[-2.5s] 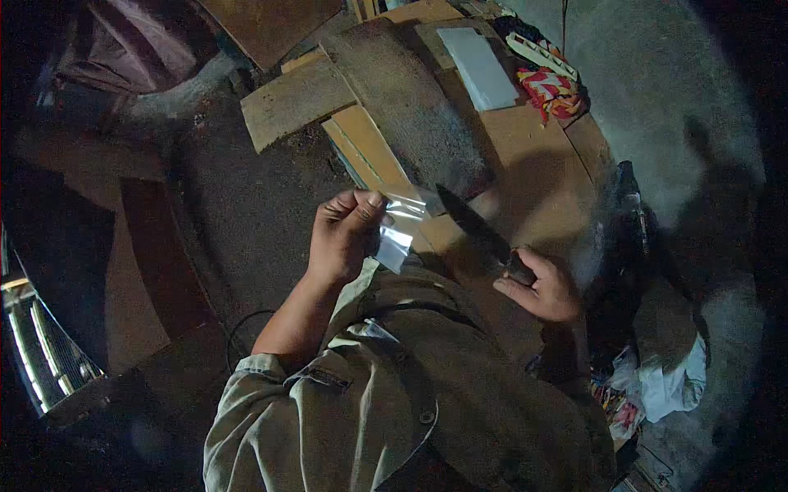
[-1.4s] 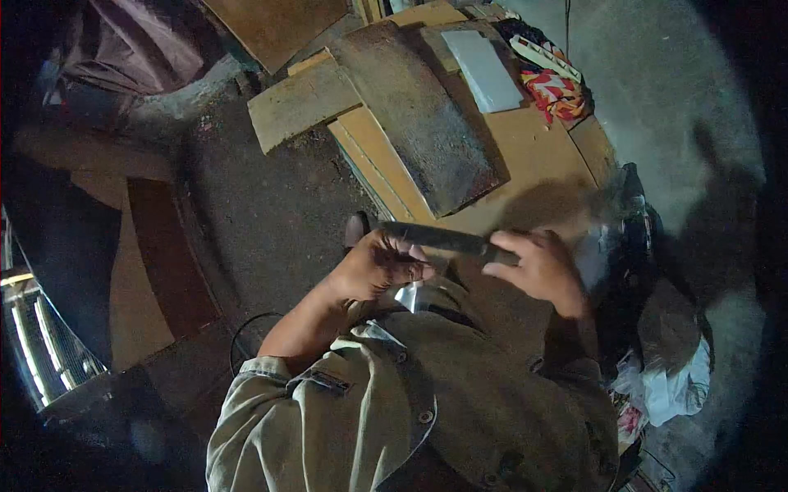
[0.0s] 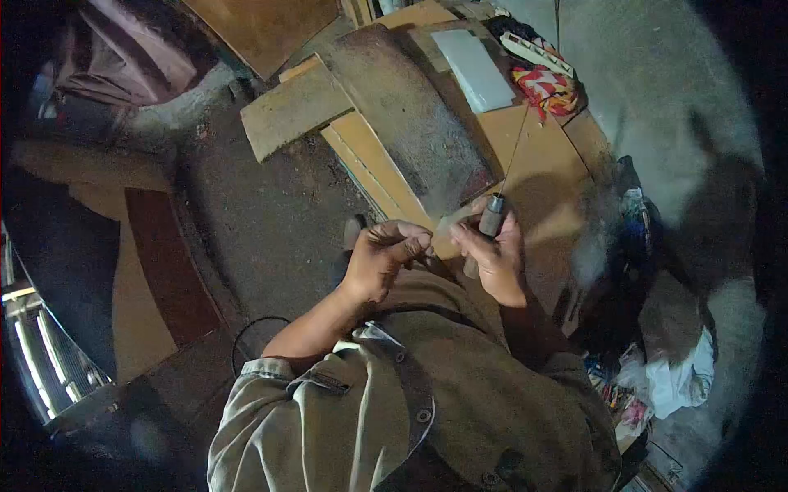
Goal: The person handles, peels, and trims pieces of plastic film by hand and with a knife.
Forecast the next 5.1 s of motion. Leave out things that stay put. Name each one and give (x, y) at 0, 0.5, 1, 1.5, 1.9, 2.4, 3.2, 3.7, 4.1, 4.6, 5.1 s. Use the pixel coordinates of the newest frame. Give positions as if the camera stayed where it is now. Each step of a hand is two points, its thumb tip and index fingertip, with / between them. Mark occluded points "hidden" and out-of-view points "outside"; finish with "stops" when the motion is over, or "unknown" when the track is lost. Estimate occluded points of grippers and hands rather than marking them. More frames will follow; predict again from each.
dark-bladed knife: (499, 197) (481, 212) (471, 242) (471, 236) (469, 232) (450, 215) (496, 186) (478, 123) (493, 125) (589, 264) (605, 271)
clear plastic film piece: (446, 236) (421, 199) (409, 196) (402, 198) (407, 209) (424, 253) (455, 228) (453, 176) stops
left hand: (423, 239)/(426, 239) (396, 212)/(400, 217) (380, 204)/(386, 206) (369, 201)/(374, 207) (382, 208)/(386, 209) (420, 238)/(423, 243) (438, 231)/(441, 229) (438, 227)/(438, 223) (434, 240)/(439, 231) (459, 249)/(446, 217) (452, 241)/(450, 224)
right hand: (458, 228)/(476, 209) (482, 262)/(496, 252) (489, 282)/(498, 257) (494, 277)/(503, 254) (493, 275)/(504, 246) (480, 253)/(488, 227) (473, 202)/(480, 188) (470, 169)/(478, 158) (480, 167)/(491, 161) (564, 280)/(569, 276) (584, 279)/(597, 280)

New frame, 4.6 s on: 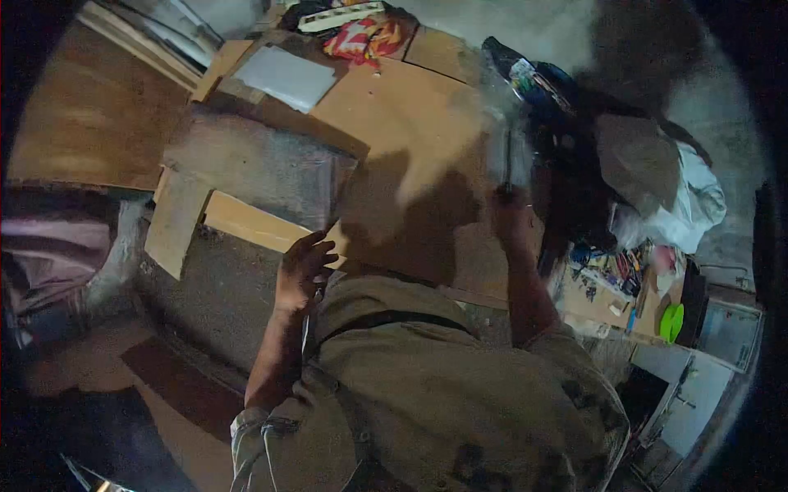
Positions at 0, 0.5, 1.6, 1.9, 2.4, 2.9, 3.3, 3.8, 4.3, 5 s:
dark-bladed knife: (508, 166) (537, 158) (404, 172) (372, 190) (418, 178) (408, 177) (381, 179) (408, 180) (340, 184) (319, 189)
clear plastic film piece: hidden hidden (355, 237) (336, 243) (330, 237) (321, 253) (327, 256) (280, 235) (262, 238) (284, 253)
left hand: (324, 264)/(322, 231) (323, 256)/(327, 235) (315, 251)/(345, 238) (314, 250)/(323, 245) (297, 249)/(300, 240) (297, 255)/(301, 242) (312, 257)/(319, 243) (267, 247)/(275, 233) (254, 254)/(256, 239) (259, 288)/(262, 281)
right hand: (492, 199)/(497, 190) (519, 179)/(535, 170) (394, 243)/(399, 233) (366, 248)/(373, 248) (406, 219)/(412, 220) (399, 213)/(396, 208) (368, 234)/(368, 231) (406, 218)/(413, 205) (324, 250)/(328, 239) (337, 193)/(311, 219)

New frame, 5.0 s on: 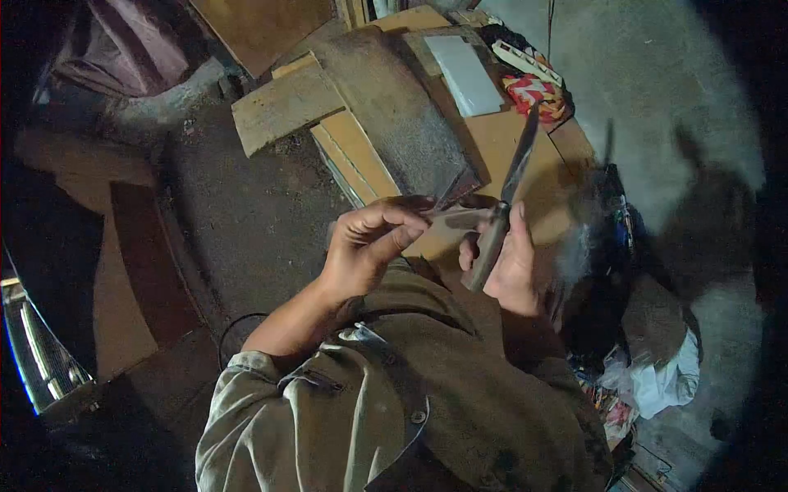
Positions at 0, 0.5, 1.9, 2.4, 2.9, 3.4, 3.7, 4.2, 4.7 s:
dark-bladed knife: (507, 193) (513, 193) (486, 177) (479, 214) (470, 245) (460, 243) (448, 242) (434, 245) (501, 186)
clear plastic film piece: (451, 216) (445, 219) (425, 229) (430, 260) (403, 211) (417, 235) (416, 259) (422, 282) (430, 268)
left hand: (413, 228)/(419, 224) (404, 242)/(418, 231) (407, 238)/(409, 216) (420, 246)/(423, 251) (380, 203)/(385, 216) (405, 225)/(409, 231) (412, 247)/(410, 250) (421, 277)/(426, 266) (422, 258)/(425, 258)
right hand: (518, 206)/(483, 208) (465, 233)/(475, 190) (446, 230)/(450, 220) (448, 249)/(450, 249) (492, 275)/(500, 268) (483, 272)/(490, 264) (474, 267)/(486, 261) (464, 268)/(476, 256) (490, 237)/(495, 231)

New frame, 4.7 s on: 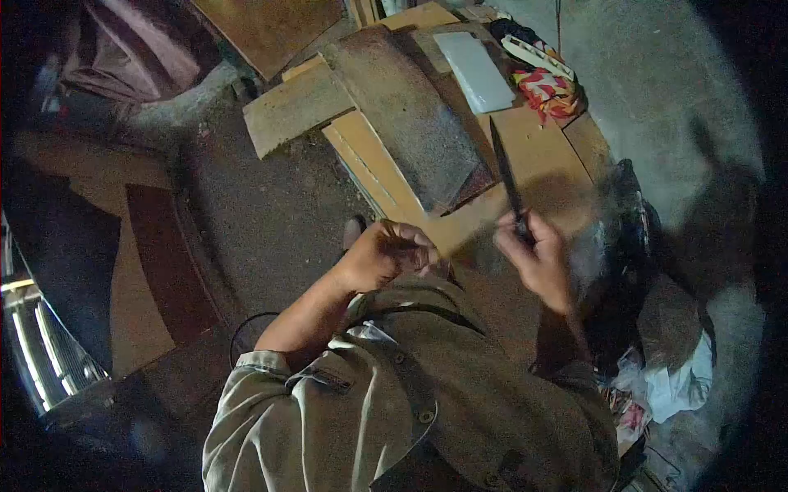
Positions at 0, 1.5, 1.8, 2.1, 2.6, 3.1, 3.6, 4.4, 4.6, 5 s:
dark-bladed knife: (510, 184) (483, 196) (471, 236) (456, 229) (438, 229) (494, 213) (499, 140) (515, 205) stops
clear plastic film piece: (438, 268) (413, 208) (396, 192) (411, 233) (423, 269) (450, 250) (457, 191) (454, 177) stops
left hand: (429, 259)/(434, 258) (404, 214)/(408, 221) (375, 189)/(384, 196) (398, 217)/(405, 218) (424, 255)/(426, 255) (432, 256)/(435, 251) (424, 242)/(423, 223) (434, 257)/(434, 237) stops
right hand: (499, 237)/(505, 231) (488, 249)/(497, 235) (489, 276)/(496, 259) (478, 267)/(485, 249) (471, 259)/(479, 234) (472, 241)/(473, 223) (470, 168)/(479, 165) (496, 236)/(508, 230) stops

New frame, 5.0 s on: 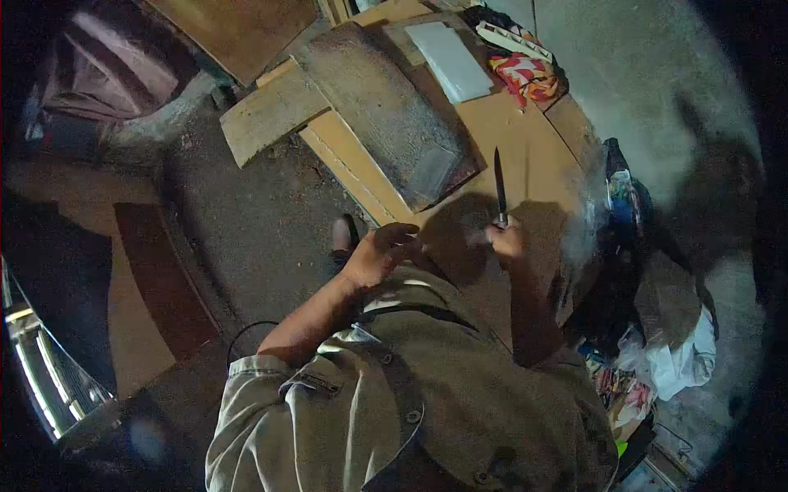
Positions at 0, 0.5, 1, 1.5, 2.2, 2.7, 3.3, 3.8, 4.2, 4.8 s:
dark-bladed knife: (501, 191) (519, 191) (478, 188) (468, 196) (496, 174) (510, 164) (494, 145) (442, 185) (481, 176) (487, 167)
clear plastic film piece: (478, 229) (496, 221) (454, 218) (419, 209) (422, 219) (416, 209) (420, 200) (402, 206) (412, 205) (415, 212)
left hand: (415, 248)/(414, 234) (421, 243)/(417, 225) (441, 242)/(440, 236) (413, 227)/(413, 214) (377, 209)/(386, 209) (369, 209)/(376, 198) (392, 219)/(397, 217) (385, 208)/(389, 203) (379, 210)/(385, 210) (390, 220)/(397, 216)
right hand: (489, 225)/(496, 224) (494, 226)/(506, 214) (449, 237)/(465, 206) (435, 241)/(444, 227) (447, 216)/(458, 202) (457, 201)/(465, 187) (437, 201)/(443, 170) (407, 240)/(421, 198) (434, 224)/(450, 179) (440, 210)/(459, 168)

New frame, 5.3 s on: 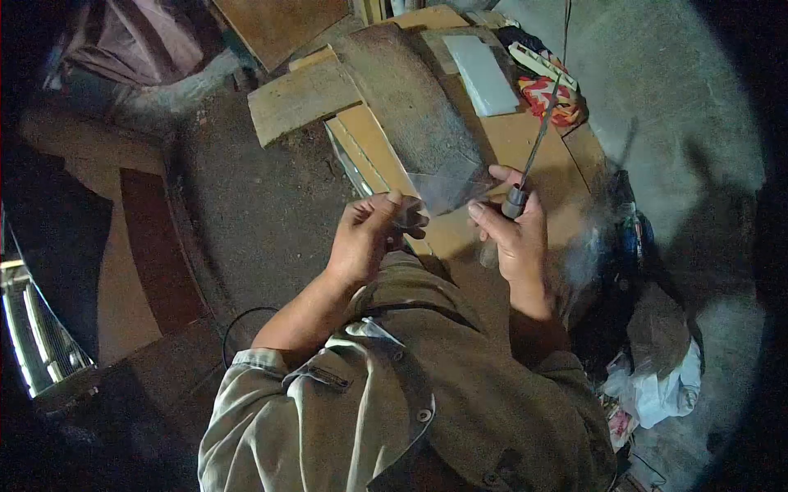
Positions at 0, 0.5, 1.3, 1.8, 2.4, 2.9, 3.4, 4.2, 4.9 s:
dark-bladed knife: (524, 177) (506, 179) (457, 236) (464, 208) (460, 243) (457, 239) (457, 222) (459, 222) (504, 204)
clear plastic film piece: (441, 197) (446, 217) (400, 178) (426, 225) (391, 183) (384, 177) (424, 228) (422, 269) (441, 213)
left hand: (400, 199)/(413, 204) (431, 222)/(433, 232) (386, 178)/(395, 187) (414, 215)/(420, 223) (385, 181)/(399, 189) (378, 178)/(393, 186) (415, 220)/(422, 225) (414, 254)/(419, 251) (416, 212)/(423, 214)
right hand: (476, 209)/(494, 174) (463, 210)/(476, 180) (475, 271)/(481, 259) (478, 247)/(486, 236) (481, 277)/(488, 266) (480, 271)/(487, 259) (472, 263)/(479, 251) (483, 251)/(493, 228) (464, 234)/(478, 215)

